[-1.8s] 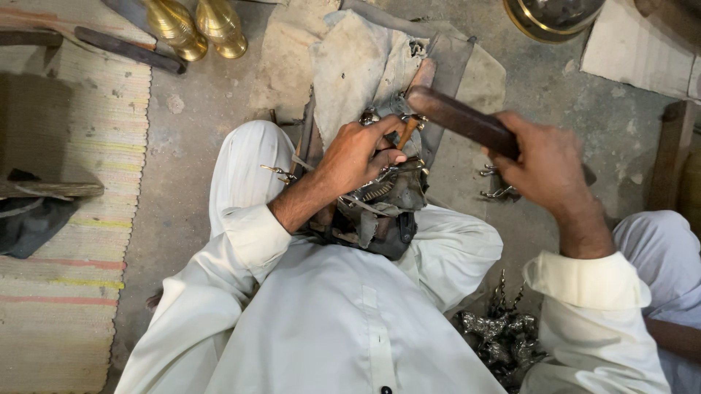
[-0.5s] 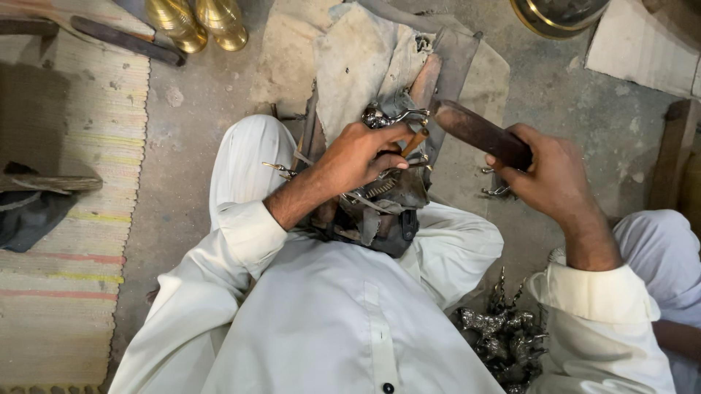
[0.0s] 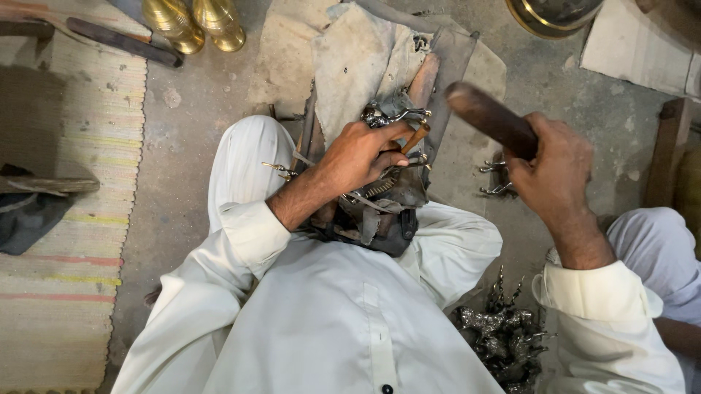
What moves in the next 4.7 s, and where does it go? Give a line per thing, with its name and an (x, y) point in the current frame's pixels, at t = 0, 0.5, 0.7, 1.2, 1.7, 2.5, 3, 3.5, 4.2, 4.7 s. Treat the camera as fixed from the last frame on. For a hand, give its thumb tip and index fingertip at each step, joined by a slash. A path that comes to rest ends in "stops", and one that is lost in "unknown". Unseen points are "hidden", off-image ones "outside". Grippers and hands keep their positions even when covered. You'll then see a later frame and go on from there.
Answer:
dark wooden mallet stick: (509, 129) (512, 146) (516, 146) (521, 146) (532, 128) (520, 145) (534, 118) (509, 148) (514, 166) (528, 168)
small orange-handled chisel: (412, 141) (413, 141) (414, 143) (411, 136) (407, 153) (414, 150) (408, 136) (394, 126) (405, 156) (412, 154)
left hand: (407, 161)/(410, 133) (407, 161)/(413, 133) (406, 162)/(414, 134) (404, 158)/(408, 130) (399, 166)/(404, 144) (407, 168)/(409, 144) (401, 157)/(400, 130) (396, 149)/(395, 119) (388, 164)/(405, 147) (402, 166)/(406, 149)
right hand: (509, 150)/(517, 135) (512, 155)/(516, 138) (512, 155)/(522, 138) (514, 161)/(516, 137) (510, 152)/(524, 144) (524, 168)/(527, 151) (521, 147)/(538, 135) (510, 169)/(516, 146) (515, 175)/(518, 156) (522, 176)/(526, 155)

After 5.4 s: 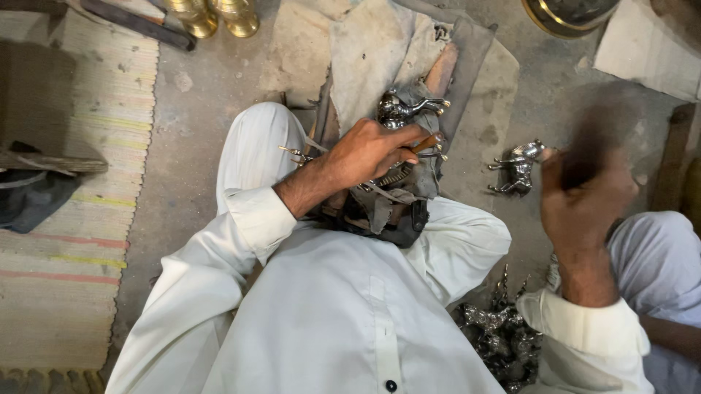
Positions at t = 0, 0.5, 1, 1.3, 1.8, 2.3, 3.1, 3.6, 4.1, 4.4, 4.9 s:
dark wooden mallet stick: (589, 148) (511, 194) (438, 223) (442, 219) (476, 185) (510, 130) (512, 139) (523, 135) (534, 119) (512, 149) (522, 142)
small orange-handled chisel: (424, 144) (377, 107) (373, 106) (383, 100) (418, 120) (418, 121) (425, 123) (429, 125) (432, 127) (431, 130) (431, 133)
left hand: (412, 158)/(425, 136) (385, 131)/(384, 111) (379, 131)/(375, 100) (385, 126)/(383, 99) (411, 143)/(418, 114) (411, 141)/(417, 114) (415, 145)/(424, 119) (417, 145)/(431, 114) (418, 146)/(432, 116) (419, 150)/(432, 120) (418, 153)/(434, 122)
right hand: (536, 163)/(552, 152) (504, 196)/(491, 194) (420, 213)/(422, 214) (433, 210)/(426, 206) (458, 201)/(460, 183) (502, 149)/(512, 124) (509, 151)/(520, 133) (517, 145)/(532, 130) (514, 156)/(528, 141) (510, 160)/(524, 147) (512, 164)/(528, 149)

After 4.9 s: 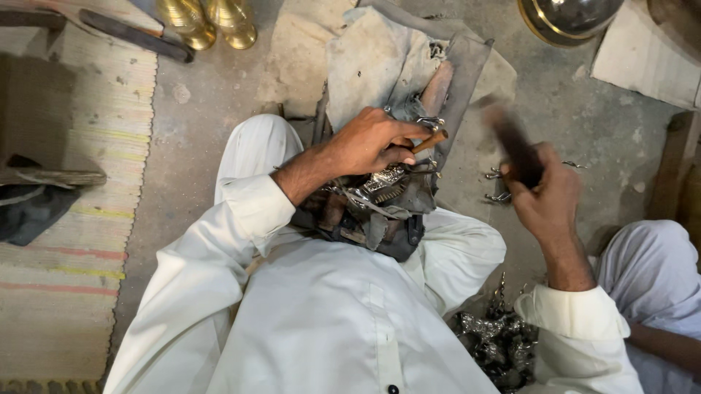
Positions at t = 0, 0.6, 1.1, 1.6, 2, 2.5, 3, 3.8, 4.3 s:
dark wooden mallet stick: (518, 151) (492, 156) (497, 161) (517, 143) (521, 153) (556, 143) (535, 153) (497, 161) (493, 163)
small orange-handled chisel: (427, 143) (424, 126) (430, 141) (431, 141) (432, 141) (433, 140) (436, 140) (416, 104) (430, 148)
left hand: (414, 163)/(430, 133) (414, 145)/(430, 112) (420, 163)/(432, 132) (420, 162)/(431, 136) (422, 161)/(434, 134) (423, 159)/(433, 131) (425, 158)/(436, 132) (410, 131)/(412, 106) (414, 167)/(428, 143)
right hand: (508, 173)/(524, 159) (478, 191)/(488, 175) (489, 173)/(501, 169) (500, 169)/(515, 163) (503, 165)/(517, 162) (512, 169)/(524, 164) (512, 179)/(523, 165) (491, 192)/(502, 180) (478, 178)/(492, 173)

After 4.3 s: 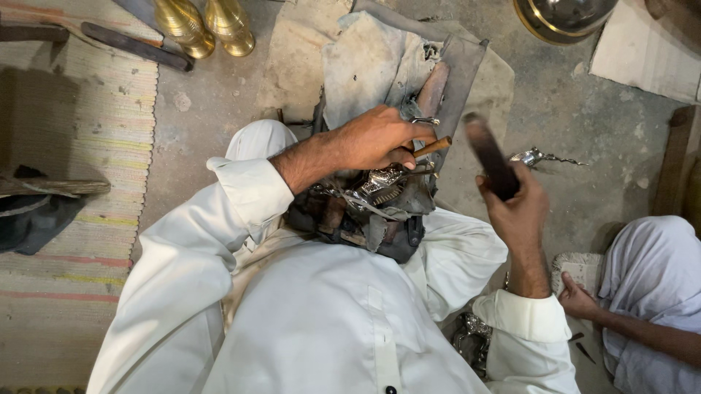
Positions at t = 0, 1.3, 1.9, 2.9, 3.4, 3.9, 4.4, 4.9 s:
dark wooden mallet stick: (494, 162) (504, 180) (472, 151) (541, 78) (548, 88) (557, 98) (528, 108) (527, 103)
small orange-handled chisel: (429, 149) (425, 143) (389, 113) (393, 120) (397, 121) (395, 125) (400, 130) (401, 129)
left hand: (414, 168)/(428, 144) (416, 159)/(427, 138) (400, 135)/(384, 112) (401, 136)/(382, 118) (407, 137)/(386, 120) (407, 138)/(386, 121) (407, 145)/(392, 123) (406, 144)/(393, 125)
right hand: (479, 178)/(493, 172) (506, 196)/(515, 168) (461, 187)/(468, 176) (527, 100)/(510, 70) (524, 101)/(516, 69) (529, 101)/(519, 78) (511, 119)/(514, 98) (521, 112)/(525, 96)

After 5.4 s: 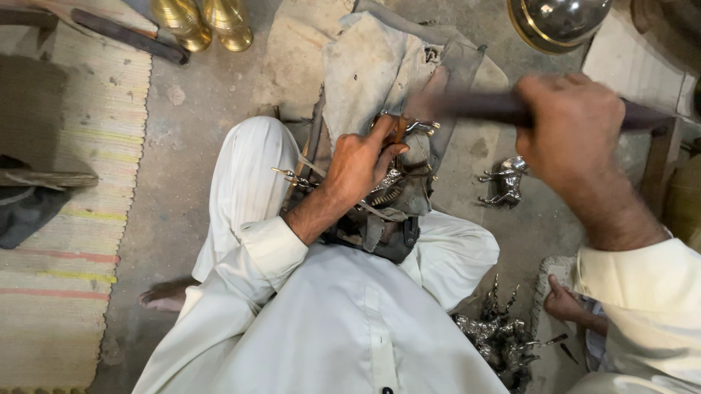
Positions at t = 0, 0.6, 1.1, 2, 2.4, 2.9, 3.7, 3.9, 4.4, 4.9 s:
dark wooden mallet stick: (537, 111) (549, 120) (520, 114) (525, 125) (523, 135) (511, 125) (512, 149) (506, 142) (508, 155) (511, 146)
small orange-handled chisel: (399, 132) (396, 134) (399, 135) (400, 137) (391, 123) (409, 139) (410, 140) (412, 140) (407, 130) (415, 147)
left hand: (404, 145)/(395, 121) (403, 149)/(389, 128) (403, 151)/(396, 125) (403, 152)/(397, 128) (398, 143)/(391, 120) (405, 157)/(408, 128) (403, 155)/(409, 130) (403, 157)/(411, 129) (405, 151)/(412, 120) (401, 164)/(420, 134)
right hand: (520, 121)/(524, 104) (531, 135)/(524, 111) (521, 125)/(525, 115) (516, 131)/(520, 116) (517, 145)/(519, 128) (504, 143)/(522, 133) (507, 157)/(517, 142) (505, 159)/(514, 141) (503, 169)/(514, 157) (490, 162)/(506, 159)

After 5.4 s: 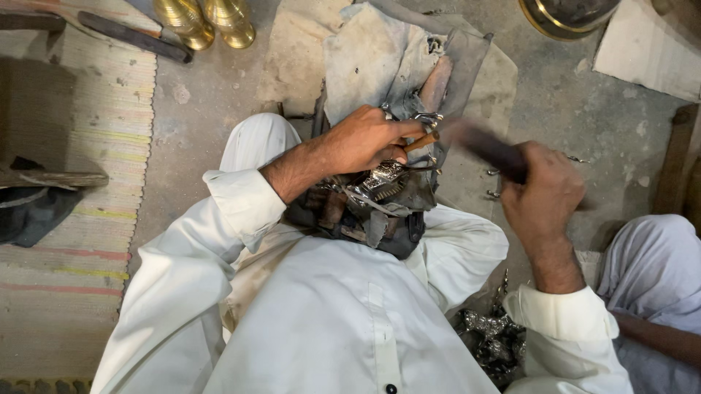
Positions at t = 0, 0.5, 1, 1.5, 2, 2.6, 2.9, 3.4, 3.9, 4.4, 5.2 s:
dark wooden mallet stick: (509, 161) (507, 162) (528, 150) (491, 168) (515, 185) (516, 181) (535, 179) (533, 195) (486, 167) (477, 153) (474, 143)
small orange-handled chisel: (421, 142) (420, 145) (421, 144) (414, 149) (416, 156) (419, 159) (420, 160) (421, 161) (403, 133) (404, 132) (357, 106)
left hand: (406, 160)/(423, 134) (407, 160)/(422, 136) (406, 163)/(420, 138) (404, 166)/(422, 140) (402, 168)/(421, 148) (404, 170)/(426, 152) (405, 168)/(426, 151) (401, 170)/(420, 153) (400, 152)/(406, 123) (403, 152)/(405, 121) (367, 132)/(361, 108)
right hand: (509, 169)/(516, 158) (505, 165)/(518, 157) (512, 165)/(527, 154) (479, 193)/(491, 181) (516, 192)/(528, 174) (511, 186)/(530, 172) (512, 193)/(521, 175) (519, 200)/(529, 182) (475, 200)/(485, 185) (473, 180)/(489, 162) (461, 173)/(475, 166)

